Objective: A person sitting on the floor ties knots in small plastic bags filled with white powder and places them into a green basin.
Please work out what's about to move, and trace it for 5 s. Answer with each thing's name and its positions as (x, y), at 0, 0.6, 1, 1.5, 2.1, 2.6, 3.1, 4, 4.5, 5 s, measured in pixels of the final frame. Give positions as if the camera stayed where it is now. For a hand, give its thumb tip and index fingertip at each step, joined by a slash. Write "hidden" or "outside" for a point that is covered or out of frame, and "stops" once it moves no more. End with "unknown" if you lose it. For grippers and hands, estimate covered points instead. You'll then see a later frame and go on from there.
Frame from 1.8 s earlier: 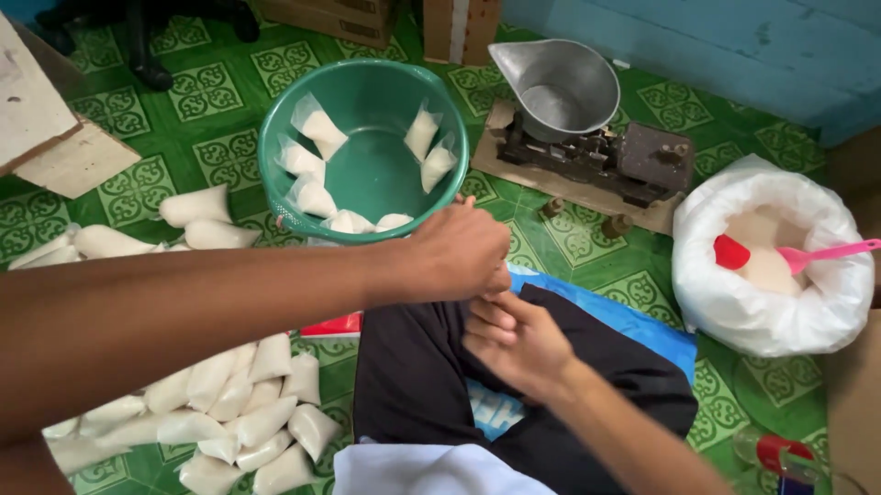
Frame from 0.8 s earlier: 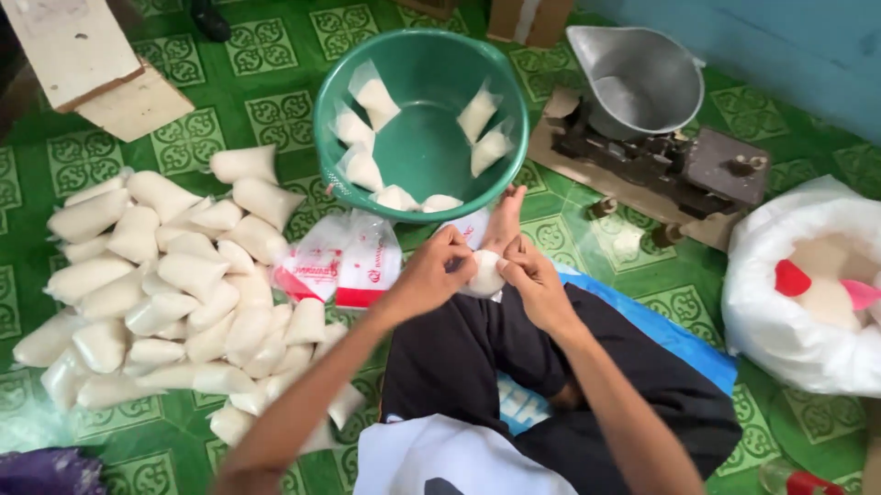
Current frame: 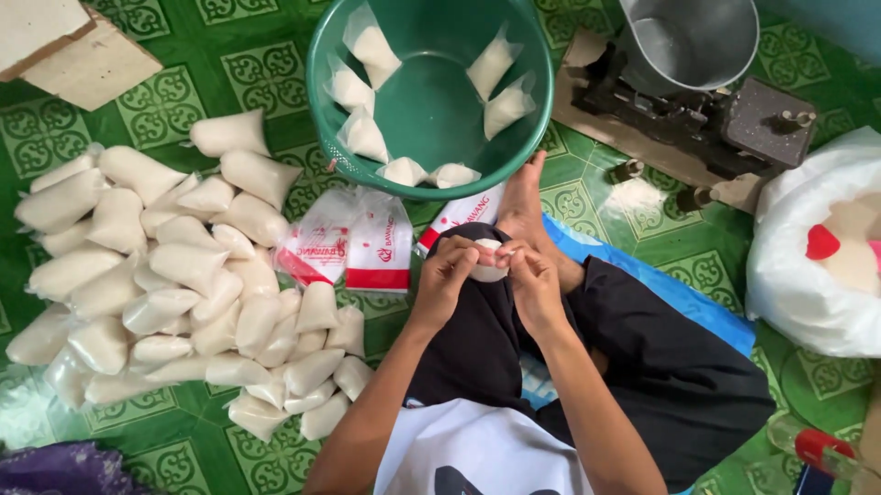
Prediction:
left hand: (479, 253)/(493, 262) (482, 248)/(485, 235) (489, 255)/(495, 255) (498, 261)/(495, 242) (492, 260)/(496, 232) (489, 265)/(493, 234) (490, 263)/(490, 251) (488, 268)/(483, 265) (485, 262)/(474, 275) (479, 250)/(472, 261)
right hand: (511, 249)/(497, 264) (505, 252)/(497, 241) (498, 249)/(501, 244) (496, 248)/(492, 246) (491, 250)/(488, 249) (504, 241)/(489, 252) (493, 264)/(499, 264) (491, 266)/(494, 276) (500, 259)/(497, 265) (511, 268)/(503, 275)

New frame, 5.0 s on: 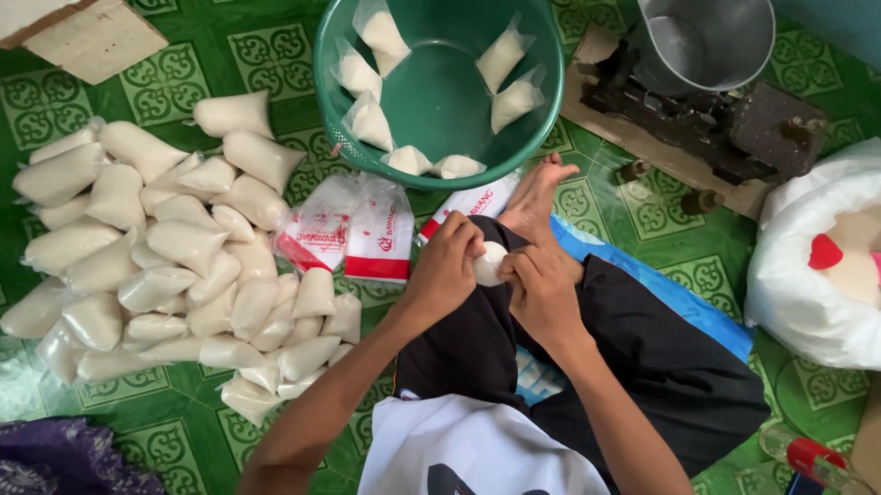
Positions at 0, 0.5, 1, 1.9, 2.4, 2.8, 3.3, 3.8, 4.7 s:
left hand: (483, 243)/(475, 254) (489, 262)/(488, 241) (485, 265)/(481, 259) (495, 255)/(479, 261) (491, 273)/(481, 257) (492, 271)/(486, 259) (487, 265)/(481, 257) (494, 267)/(487, 264) (471, 272)/(455, 227)
right hand: (514, 262)/(506, 269) (507, 265)/(508, 264) (504, 270)/(506, 269) (510, 283)/(514, 290) (512, 275)/(514, 280) (508, 274)/(508, 274) (511, 272)/(518, 242) (527, 286)/(530, 277) (515, 276)/(514, 275)

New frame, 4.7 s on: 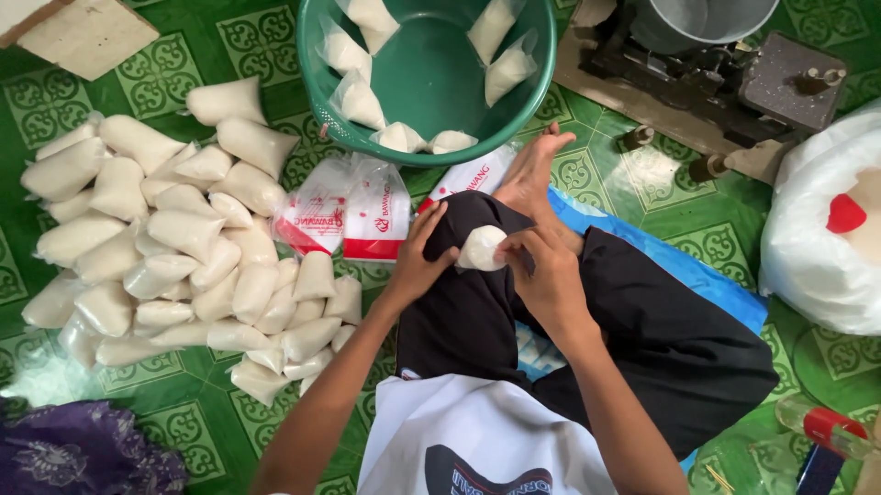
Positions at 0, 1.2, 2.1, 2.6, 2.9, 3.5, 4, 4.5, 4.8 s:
small plastic bag of white powder: (482, 249) (495, 273) (499, 280) (507, 258) (503, 258) (495, 253) (479, 248) stops
left hand: (463, 246)/(447, 202) (491, 258)/(484, 260) (502, 278)/(497, 272) (512, 265)/(496, 272) (503, 261)/(492, 277) (490, 256)/(480, 269) (469, 265)/(473, 273) (476, 261)/(470, 268) (481, 256)/(468, 268)
right hand: (506, 247)/(504, 246) (512, 260)/(510, 265) (517, 266)/(515, 267) (529, 248)/(522, 254) (526, 237)/(522, 251) (519, 231)/(513, 237) (517, 231)/(520, 219) (508, 247)/(517, 221) (522, 270)/(526, 243)

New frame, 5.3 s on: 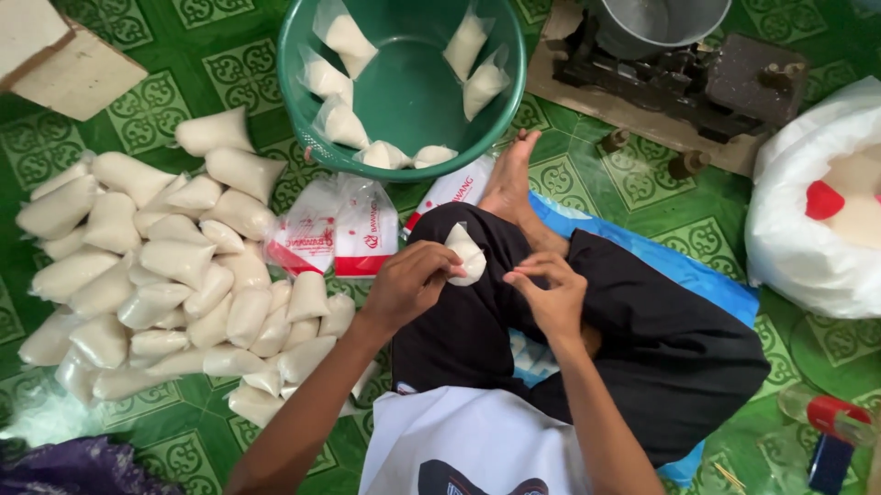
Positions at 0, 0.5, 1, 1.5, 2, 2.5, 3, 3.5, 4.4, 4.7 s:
small plastic bag of white powder: (464, 256) (460, 255) (459, 254) (458, 257) (463, 258) (467, 259) (497, 246) (480, 242) (514, 250) (604, 308)
left hand: (464, 267)/(451, 276) (460, 265)/(451, 276) (456, 265)/(452, 279) (472, 269)/(463, 283) (463, 266)/(461, 283) (477, 249)/(466, 256) (445, 252)/(429, 210) (457, 238)/(450, 217) (519, 266)/(523, 265) (585, 311)/(596, 317)
right hand: (502, 274)/(515, 263) (459, 264)/(473, 248) (464, 267)/(471, 262) (482, 244)/(488, 253) (483, 248)/(489, 249) (487, 247)/(479, 257) (511, 240)/(513, 247) (489, 235)/(494, 241) (528, 254)/(526, 251) (601, 306)/(606, 298)

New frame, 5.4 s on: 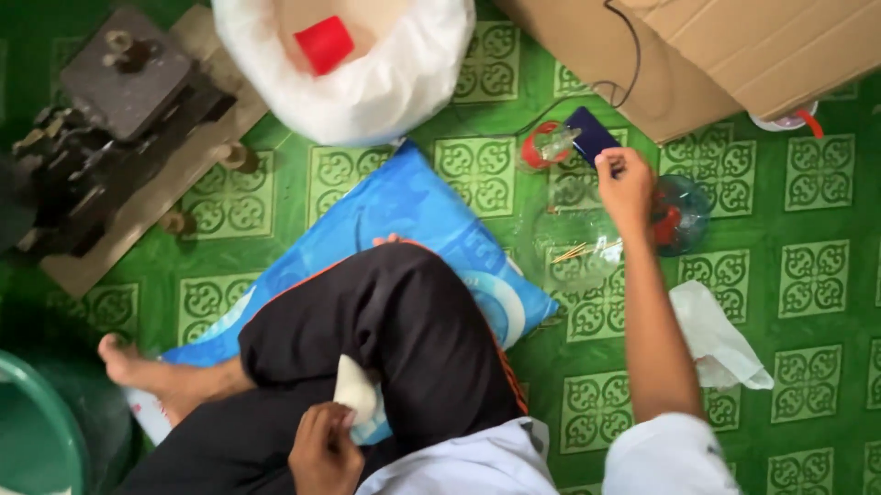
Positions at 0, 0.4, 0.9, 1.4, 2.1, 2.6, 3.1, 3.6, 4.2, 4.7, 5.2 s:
small plastic bag of white powder: (354, 391) (352, 397) (353, 396) (361, 385) (345, 413) (348, 412) (349, 413) (348, 412) (335, 420) (338, 413) (318, 425)
dark blue smartphone: (592, 138) (582, 136) (595, 136) (624, 278) (528, 365) (552, 393) (551, 382) (604, 245) (590, 136) (598, 136) (606, 143)
left hand: (341, 413)/(350, 418) (339, 409)/(347, 417) (336, 413)/(346, 415) (337, 400)/(353, 402) (324, 440)/(340, 432) (329, 444)/(344, 434) (328, 442)/(344, 436) (327, 438)/(343, 436) (324, 419)/(324, 420) (348, 409)/(354, 409) (336, 411)/(347, 415)
right hand: (600, 161)/(601, 157) (579, 162)/(600, 119) (595, 167)/(615, 125) (660, 298)/(610, 233) (570, 398)/(492, 345) (542, 429)/(497, 382) (549, 437)/(498, 371) (619, 252)/(584, 227) (577, 141)/(603, 115) (569, 142)/(595, 114) (576, 143)/(604, 110)

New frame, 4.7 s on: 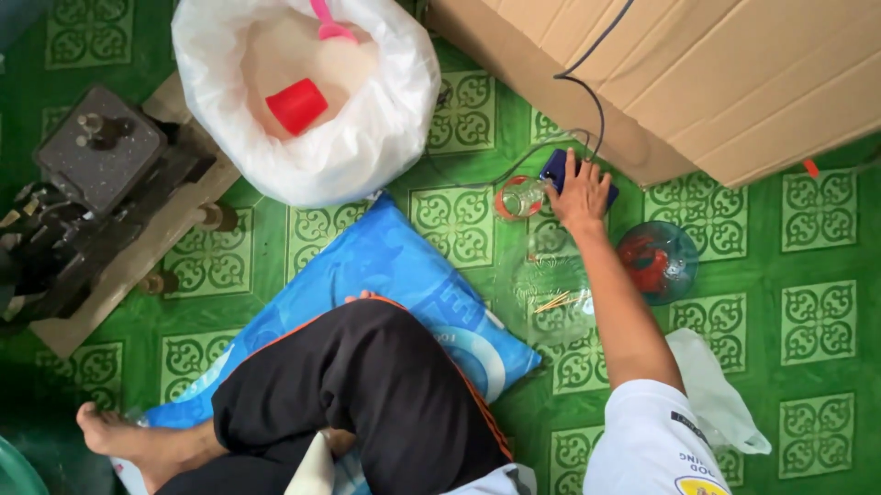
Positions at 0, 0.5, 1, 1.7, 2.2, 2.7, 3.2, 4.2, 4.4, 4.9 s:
small plastic bag of white powder: (312, 469) outside outside outside outside outside outside outside outside outside
dark blue smartphone: (575, 179) (583, 187) (572, 201) stops
left hand: (323, 464)/(330, 464) (294, 484)/(305, 488) outside outside outside outside outside outside outside outside
right hand: (544, 187)/(571, 157) (553, 187)/(580, 153) (479, 308)/(468, 329) outside outside outside outside outside outside outside

